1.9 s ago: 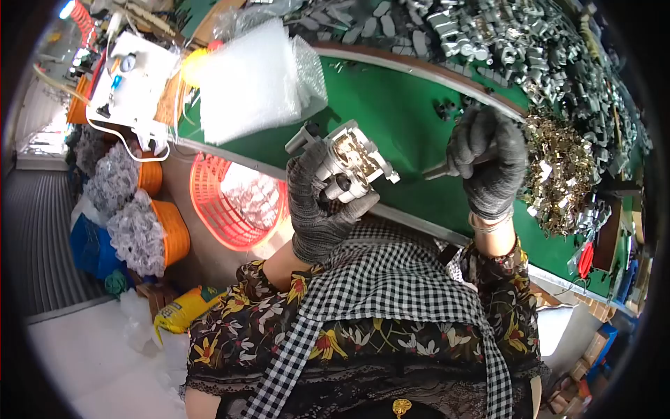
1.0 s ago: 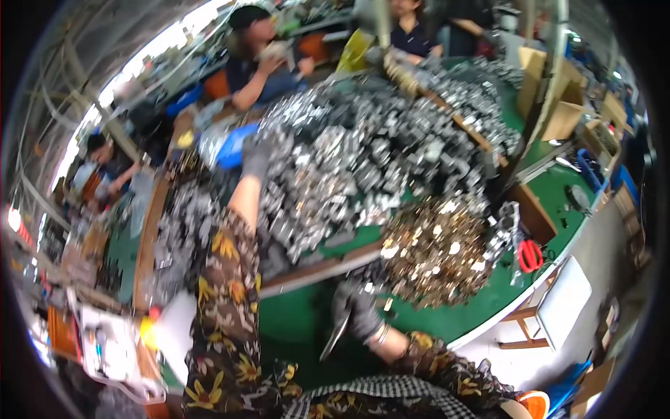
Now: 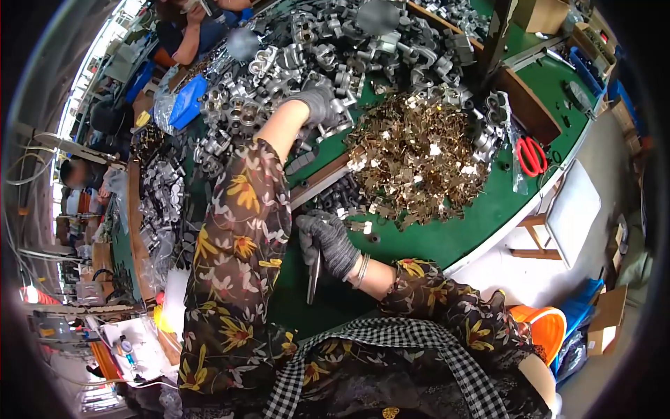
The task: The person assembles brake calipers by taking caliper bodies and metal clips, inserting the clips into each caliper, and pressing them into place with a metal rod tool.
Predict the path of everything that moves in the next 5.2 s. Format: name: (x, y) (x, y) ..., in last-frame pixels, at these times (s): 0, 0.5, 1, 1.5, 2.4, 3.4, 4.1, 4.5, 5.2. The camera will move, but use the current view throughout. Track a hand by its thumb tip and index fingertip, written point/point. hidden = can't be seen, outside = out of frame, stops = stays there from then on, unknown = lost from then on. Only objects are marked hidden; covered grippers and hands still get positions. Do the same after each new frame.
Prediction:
metal rod tool: (314, 275) (315, 276) (314, 280) (316, 278) (304, 299) (361, 205) (346, 210) (332, 320) (271, 293)
silver brake caliper body: hidden hidden hidden (413, 49) (207, 250) (284, 322) (278, 327) (272, 330) (266, 331)
brass-colored metal clip: hidden hidden hidden hidden hidden hidden hidden (295, 320) (261, 309)
left hand: (330, 124)/(326, 104) (322, 113)/(319, 98) (396, 66)/(396, 31) (413, 60)/(421, 46) (177, 270)/(187, 256) (257, 319)/(270, 309) (256, 323)/(270, 309) (250, 341)/(273, 303) (239, 324)/(260, 310)
right hand: (301, 219)/(304, 228) (300, 219)/(304, 230) (300, 229)/(297, 231) (300, 223)/(299, 233) (266, 208)/(275, 232) (354, 225)/(355, 216) (345, 230)/(343, 217) (296, 315)/(295, 315) (256, 301)/(259, 291)

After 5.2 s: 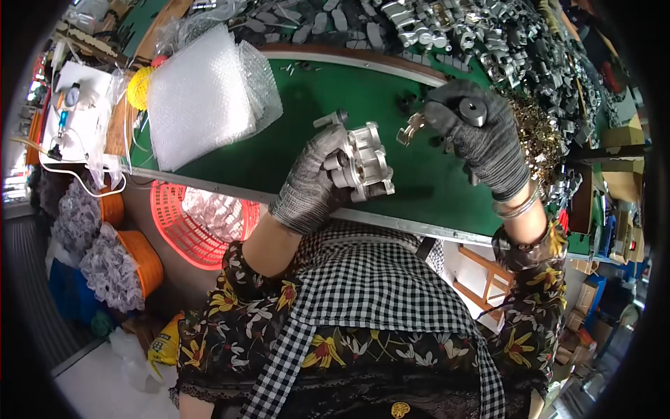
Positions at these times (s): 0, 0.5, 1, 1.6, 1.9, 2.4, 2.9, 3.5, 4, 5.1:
metal rod tool: (472, 124) (353, 146) (344, 148) (333, 171) (327, 165) (333, 138) hidden hidden hidden (449, 152)
silver brake caliper body: (359, 160) (331, 191) (326, 194) (318, 202) (310, 202) (305, 201) (319, 211) (313, 216) (313, 210) outside
brass-colored metal clip: (410, 129) (343, 186) (336, 192) (331, 204) (322, 204) (320, 199) (326, 202) hidden hidden outside
left hand: (337, 123)/(369, 131) (313, 152)/(337, 157) (310, 154)/(332, 152) (314, 189)/(333, 180) (303, 193)/(315, 182) (312, 208)/(284, 185) (340, 233)/(299, 195) (337, 224)/(304, 188) (327, 216)/(299, 190) outside
right hand: (432, 114)/(434, 108) (336, 167)/(338, 152) (333, 174)/(334, 162) (332, 184)/(326, 171) (323, 181)/(318, 166) (316, 153)/(314, 140) (398, 173)/(374, 170) (268, 166)/(254, 147) (293, 178)/(278, 166) (488, 105)/(476, 122)

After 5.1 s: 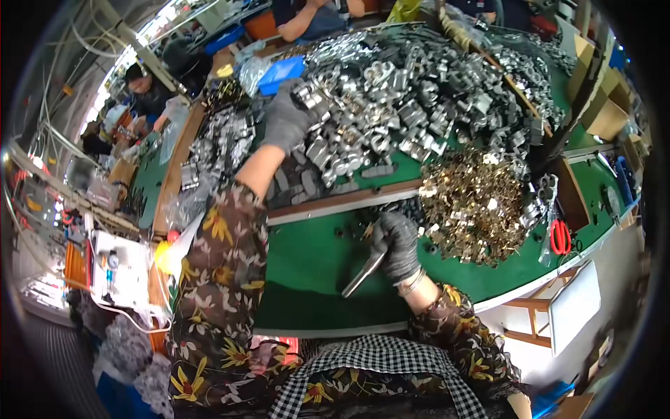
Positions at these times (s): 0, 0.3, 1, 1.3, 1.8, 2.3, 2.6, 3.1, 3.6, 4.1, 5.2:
metal rod tool: (365, 272) (369, 268) (378, 266) (375, 267) (378, 270) (361, 313) (343, 330) (390, 294) (428, 258) (458, 227) (347, 322)
silver brake caliper body: (310, 101) (337, 76) hidden hidden hidden hidden hidden hidden hidden hidden hidden
silver brake caliper body: hidden hidden (483, 102) (480, 101) (440, 84) (307, 275) (286, 277) (307, 309) (302, 311) (304, 310) (285, 291)
brass-colored metal clip: hidden hidden hidden hidden hidden hidden (394, 243) (394, 243) (394, 243) hidden (303, 301)
left hand: (322, 105)/(305, 86) (342, 83)/(327, 64) (472, 113)/(464, 87) (472, 112)/(465, 92) (405, 89)/(409, 101) (257, 249)/(292, 263) (250, 280)/(284, 246) (277, 284)/(318, 287) (275, 286)/(315, 288) (277, 286)/(310, 288) (297, 295)/(293, 281)
right hand: (389, 214)/(385, 234) (389, 215)/(386, 230) (387, 213)/(382, 219) (387, 214)/(381, 219) (402, 207)/(390, 224) (326, 264)/(323, 262) (301, 277)/(304, 274) (416, 246)/(413, 233) (394, 242)/(392, 231) (396, 237)/(391, 229) (304, 300)/(316, 293)

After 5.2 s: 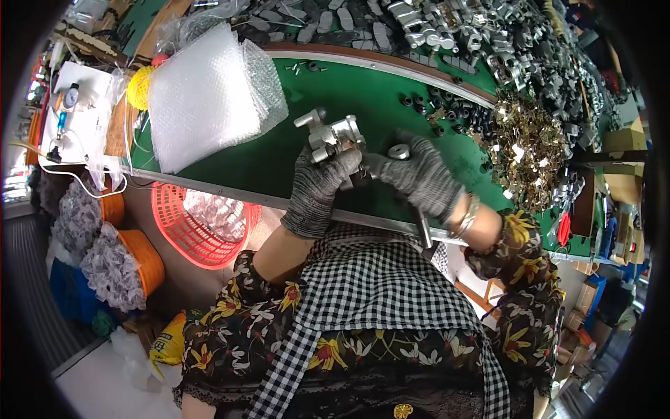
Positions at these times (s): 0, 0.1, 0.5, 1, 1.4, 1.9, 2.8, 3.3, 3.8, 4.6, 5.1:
metal rod tool: (418, 213) (428, 188) (392, 157) (440, 165) (448, 161) (439, 161) (374, 140) (368, 143) (361, 147) (349, 148) (340, 137)
silver brake caliper body: (337, 145) (340, 148) (339, 162) (347, 161) (339, 153) (344, 158) (344, 165) (340, 167) (334, 166) (319, 162) (315, 161)
brass-colored metal clip: (358, 166) (353, 152) (355, 169) (359, 165) (363, 174) (357, 159) (360, 180) (355, 179) (350, 176) (335, 172) (332, 168)
left hand: (357, 154)/(347, 134) (359, 162)/(351, 137) (347, 176)/(354, 149) (337, 149)/(353, 145) (342, 154)/(341, 137) (339, 157)/(349, 147) (367, 201)/(351, 156) (365, 201)/(352, 164) (358, 198)/(339, 157) (345, 191)/(331, 156) (340, 188)/(322, 155)
right hand: (368, 164)/(379, 160) (378, 150)/(386, 141) (369, 170)/(363, 154) (385, 204)/(363, 184) (387, 218)/(375, 201) (373, 202)/(353, 182) (361, 153)/(367, 143) (357, 165)/(366, 152) (354, 161)/(352, 138) (343, 161)/(339, 146) (336, 150)/(338, 137)

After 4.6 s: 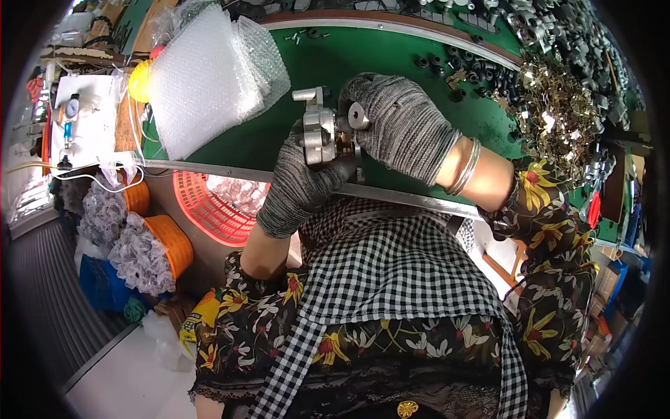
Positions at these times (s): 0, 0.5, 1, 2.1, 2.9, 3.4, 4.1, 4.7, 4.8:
metal rod tool: (358, 116) (348, 105) (342, 105) (413, 116) (423, 141) hidden hidden hidden (360, 172)
silver brake caliper body: (327, 134) (323, 133) (320, 142) (333, 161) (336, 190) (324, 194) (333, 191) (337, 183) (336, 182)
brass-colored metal clip: (344, 144) (342, 140) (341, 148) (348, 156) (335, 181) hidden hidden hidden (336, 171)
left hand: (357, 164)/(340, 127) (352, 161)/(330, 126) (345, 163)/(326, 133) (339, 191)/(292, 155) (365, 208)/(325, 185) (348, 204)/(298, 178) (341, 194)/(303, 177) (345, 185)/(308, 169) (358, 189)/(311, 168)
right hand: (352, 131)/(347, 114) (344, 119)/(346, 105) (337, 125)/(344, 117) (365, 42)/(355, 29) (398, 103)/(392, 120) (313, 205)/(274, 190) (258, 181)/(237, 156) (296, 153)/(282, 155) (444, 110)/(406, 92)

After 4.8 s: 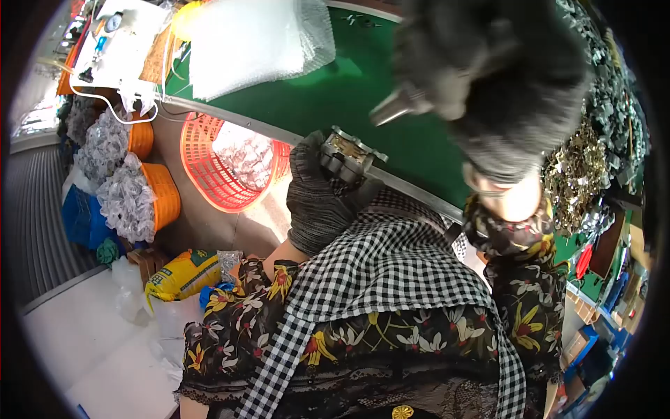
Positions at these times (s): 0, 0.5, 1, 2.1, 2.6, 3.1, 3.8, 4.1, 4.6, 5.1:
metal rod tool: (403, 104) (473, 136) (491, 137) (500, 144) (505, 148) (506, 152) (499, 152) (506, 152) (518, 152) (486, 205)
silver brake caliper body: (348, 158) (339, 146) outside hidden hidden hidden hidden hidden hidden hidden
silver brake caliper body: hidden hidden hidden hidden hidden hidden (614, 77) (604, 67) (623, 90) (465, 99)
left hand: (369, 170)/(326, 140) (352, 182)/(316, 128) unknown
right hand: (489, 65)/(460, 44) (547, 91)/(536, 107) (536, 99)/(527, 109) (525, 93)/(517, 100) (525, 93)/(515, 98) (526, 93)/(518, 104) (522, 91)/(514, 100) (520, 93)/(511, 97) (559, 105)/(537, 112) (516, 92)/(470, 78)

